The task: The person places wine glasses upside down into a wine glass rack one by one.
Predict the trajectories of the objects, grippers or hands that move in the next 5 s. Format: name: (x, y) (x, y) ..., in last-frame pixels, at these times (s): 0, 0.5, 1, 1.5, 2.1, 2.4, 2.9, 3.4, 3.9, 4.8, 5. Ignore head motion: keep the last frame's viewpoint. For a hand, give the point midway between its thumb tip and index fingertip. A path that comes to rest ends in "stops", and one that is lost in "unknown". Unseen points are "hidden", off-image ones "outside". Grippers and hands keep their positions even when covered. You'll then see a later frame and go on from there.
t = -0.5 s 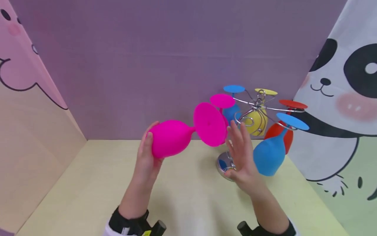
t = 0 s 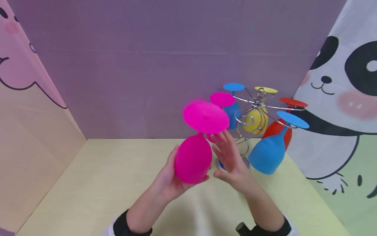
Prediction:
pink plastic wine glass: (196, 149) (207, 168) (207, 164) (210, 163) (235, 151) (245, 146) (247, 143) (241, 140) (236, 138) (233, 141) (233, 143)
left hand: (189, 143) (203, 163) (201, 160) (203, 159) (174, 148) (151, 139) (132, 141) (137, 148) (140, 154) (144, 159) (145, 159)
right hand: (218, 146) (210, 164) (209, 165) (214, 162) (236, 151) (246, 146) (250, 142) unknown

